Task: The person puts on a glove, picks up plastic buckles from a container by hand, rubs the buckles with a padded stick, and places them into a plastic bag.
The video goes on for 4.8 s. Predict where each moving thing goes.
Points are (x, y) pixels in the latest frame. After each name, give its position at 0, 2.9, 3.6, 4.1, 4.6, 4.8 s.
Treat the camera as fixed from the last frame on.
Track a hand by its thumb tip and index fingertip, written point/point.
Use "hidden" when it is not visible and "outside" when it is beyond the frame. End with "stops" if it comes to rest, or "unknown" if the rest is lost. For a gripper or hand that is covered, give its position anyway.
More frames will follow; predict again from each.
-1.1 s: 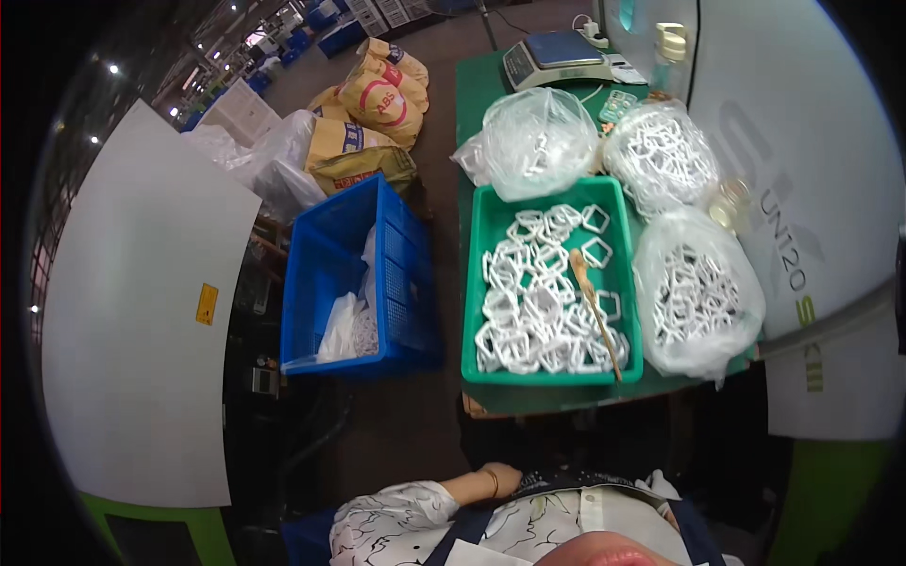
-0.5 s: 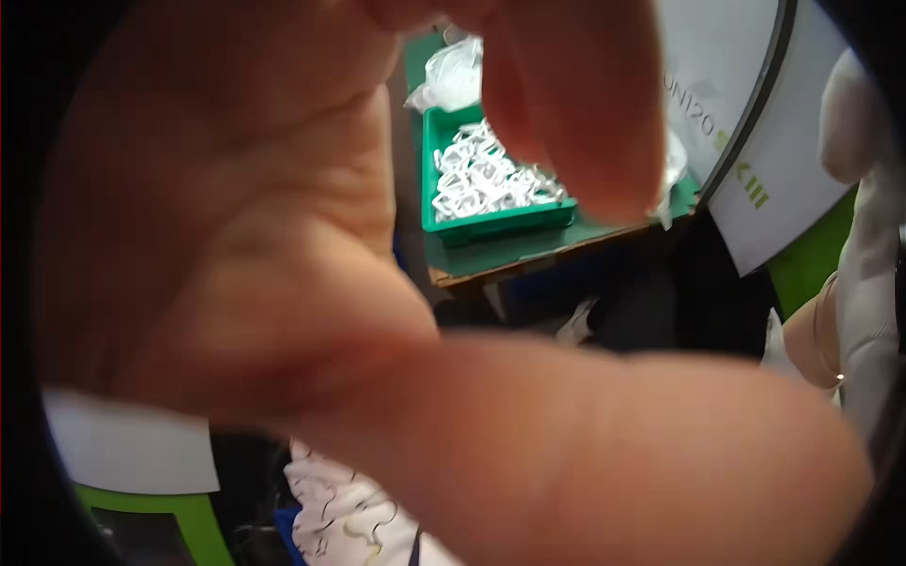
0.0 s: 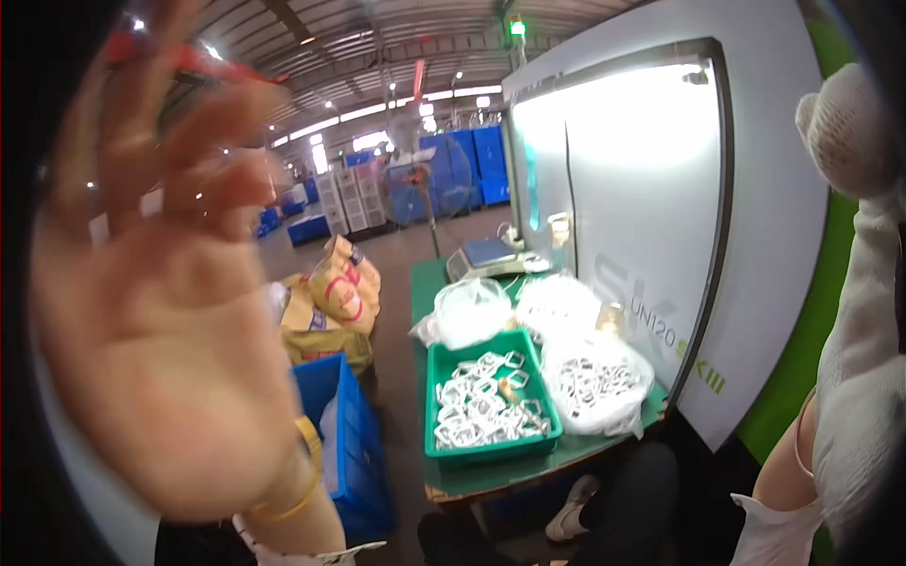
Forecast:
padded wooden stick: (510, 398) (510, 398) (574, 383) (539, 385) (536, 372) (526, 399)
bunch of white plastic buckles: hidden hidden (483, 396) (507, 386) (543, 402) (532, 405)
right hand: (771, 302)/(783, 193) (546, 393)/(544, 385) (592, 416)/(588, 400) (556, 414)/(552, 408) (547, 402)/(553, 399) (549, 416)/(553, 414)

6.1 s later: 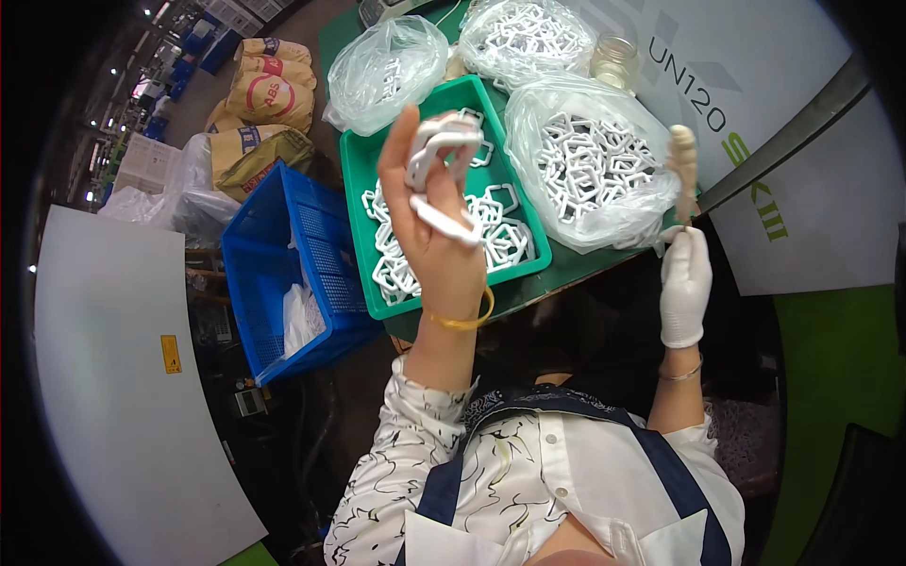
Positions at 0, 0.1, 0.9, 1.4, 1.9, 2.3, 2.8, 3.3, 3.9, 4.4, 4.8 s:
padded wooden stick: (685, 177) (703, 179) (665, 186) (676, 191) (621, 196) (516, 196) (525, 203) (605, 200) (610, 201) (601, 206) (604, 210)
bunch of white plastic buckles: (443, 173) (513, 143) (589, 153) hidden hidden hidden hidden hidden hidden hidden hidden
bunch of white plastic buckles: hidden hidden hidden hidden (420, 154) (444, 205) (473, 198) (431, 139) (426, 132) (448, 151) (432, 167)
left hand: (468, 160)/(445, 114) (524, 134)/(519, 84) (604, 188)/(623, 169) (445, 151)/(457, 143) (424, 167)/(422, 163) (435, 223)/(442, 210) (450, 200)/(458, 193) (434, 146)/(430, 131) (425, 136)/(419, 133) (438, 150)/(435, 139) (421, 164)/(424, 153)
right hand: (680, 233)/(663, 240) (695, 236)/(676, 241) (676, 237)/(663, 240) (684, 242)/(671, 248) (638, 246)/(626, 248) (555, 247)/(550, 246) (564, 252)/(558, 252) (626, 253)/(616, 253) (631, 250)/(622, 249) (621, 254)/(613, 254) (622, 261)/(615, 259)

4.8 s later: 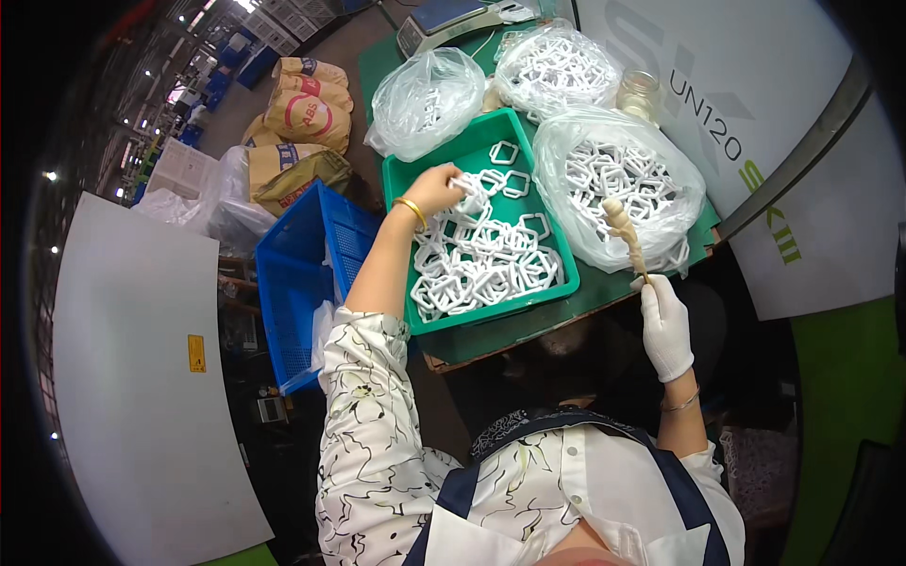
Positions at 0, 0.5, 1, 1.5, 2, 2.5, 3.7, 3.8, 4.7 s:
padded wooden stick: (628, 238) (613, 244) (711, 242) (699, 287) (668, 256) (656, 264) (663, 232) (623, 261) (716, 241)
bunch of white plastic buckles: (469, 194) (482, 212) (619, 414) (633, 287) (649, 287) (613, 278) (605, 275) (601, 273) (550, 178)
left hand: (459, 191)/(461, 180) (470, 216)/(470, 204) (605, 398)/(633, 375) (639, 275)/(642, 264) (649, 289)/(657, 267) (626, 260)/(640, 247) (609, 265)/(622, 233) (602, 260)/(616, 228) (567, 158)/(561, 122)
right hand: (645, 286)/(639, 285) (637, 289)/(628, 289) (703, 300)/(688, 297) (693, 339)/(685, 334) (653, 309)/(668, 283) (668, 316)/(674, 295) (659, 292)/(663, 288) (647, 311)/(645, 311) (714, 294)/(700, 296)

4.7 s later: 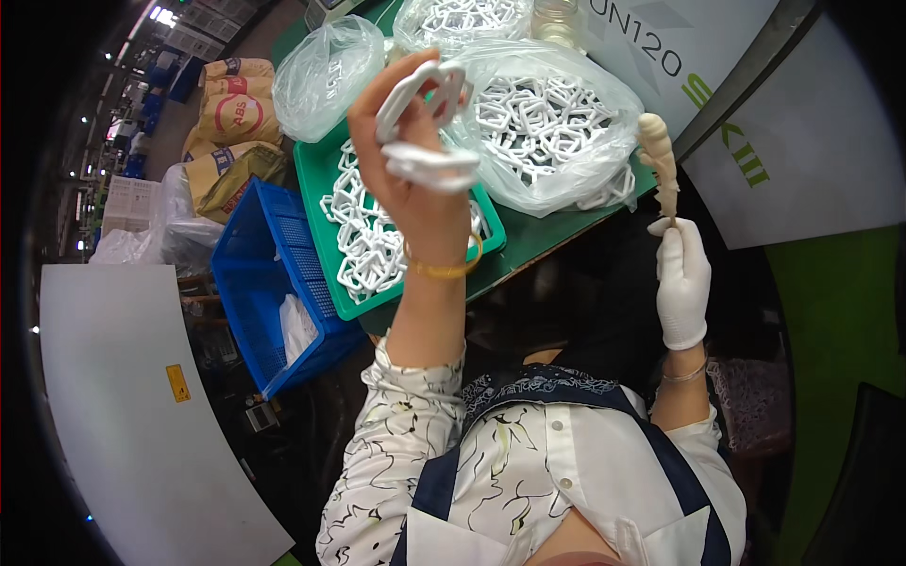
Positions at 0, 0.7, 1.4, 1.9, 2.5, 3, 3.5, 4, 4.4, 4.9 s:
padded wooden stick: (662, 167) (678, 197) (685, 195) (683, 194) (678, 195) (517, 196) (483, 167) (477, 182) (500, 184) (547, 129)
bunch of white plastic buckles: hidden (345, 215) (389, 164) (432, 179) (430, 200) (420, 204) (472, 228) (472, 236) (441, 233) (469, 236)
left hand: (441, 100)/(429, 61) (352, 224)/(352, 211) (392, 185)/(388, 168) (442, 192)/(437, 173) (421, 204)/(427, 187) (416, 214)/(418, 193) (460, 214)/(471, 193) (470, 210)/(480, 187) (448, 203)/(480, 181) (488, 216)/(496, 173)
right hand: (667, 228)/(652, 231) (687, 241)/(681, 242) (686, 240)/(684, 237) (685, 241)/(683, 237) (684, 242)/(680, 239) (557, 246)/(550, 241) (495, 258)/(509, 210) (507, 257)/(514, 229) (544, 238)/(537, 234) (521, 227)/(536, 205)

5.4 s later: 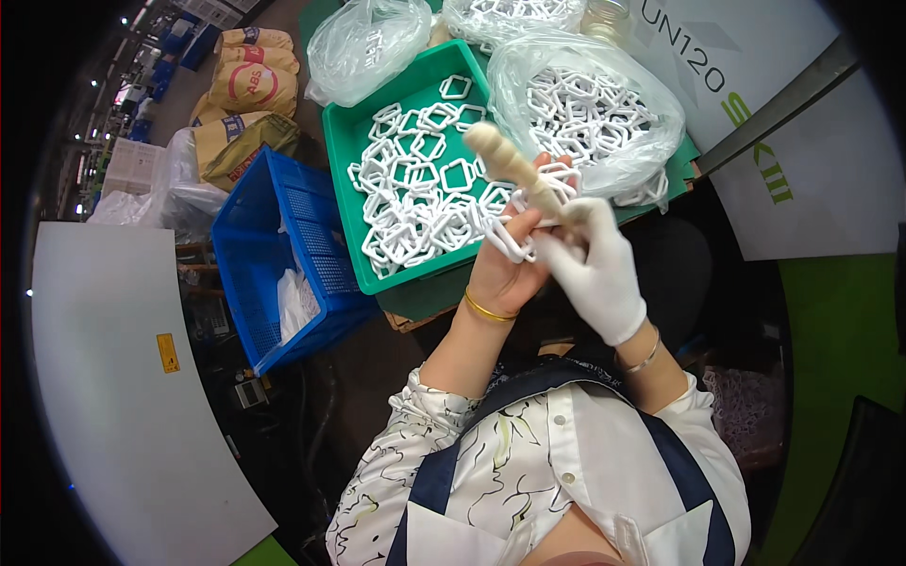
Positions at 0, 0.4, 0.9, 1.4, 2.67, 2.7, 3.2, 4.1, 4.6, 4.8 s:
padded wooden stick: (518, 171) (549, 148) (565, 181) (699, 156) (704, 195) (704, 195) (705, 192) (703, 192) (700, 193) (644, 175)
bunch of white plastic buckles: (527, 215) (529, 216) (508, 205) (437, 102) hidden hidden hidden hidden hidden hidden
bunch of white plastic buckles: hidden hidden hidden hidden hidden hidden (420, 218) (412, 169) (435, 199) (422, 186)
left hand: (543, 205)/(548, 159) (545, 210)/(548, 159) (518, 213)/(522, 154) (455, 92)/(432, 35) (520, 110)/(521, 93) (500, 102)/(502, 87) (420, 228)/(431, 206) (404, 169)/(408, 157) (429, 206)/(432, 190) (403, 194)/(412, 168)
right hand: (555, 233)/(573, 213) (559, 230)/(574, 214) (603, 233)/(594, 232) (702, 212)/(685, 215) (704, 239)/(699, 238) (704, 239)/(698, 238) (707, 236)/(702, 233) (704, 236)/(701, 234) (702, 237)/(698, 234) (656, 227)/(648, 223)

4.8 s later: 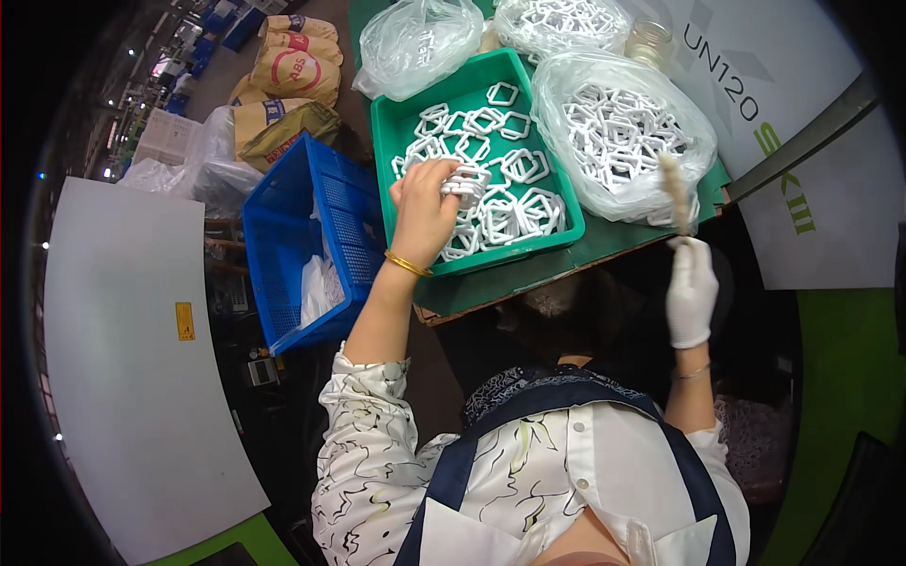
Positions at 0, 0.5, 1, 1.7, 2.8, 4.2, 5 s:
padded wooden stick: (677, 195) (567, 175) (524, 201) (547, 164) (645, 178) (738, 219) (734, 221)
bunch of white plastic buckles: (464, 185) (514, 193) (538, 209) (542, 225) (523, 186) hidden hidden
bunch of white plastic buckles: hidden hidden hidden hidden hidden (524, 167) (516, 135)
left hand: (446, 191)/(457, 167) (509, 187)/(514, 169) (540, 197)/(546, 176) (559, 206)/(582, 181) (523, 174)/(533, 142) (516, 165)/(517, 152) (510, 126)/(510, 116)
right hand: (685, 247)/(677, 243) (576, 239)/(576, 225) (572, 244)/(581, 222) (565, 228)/(588, 203) (664, 236)/(653, 239) (733, 264)/(726, 263) (731, 263)/(726, 262)

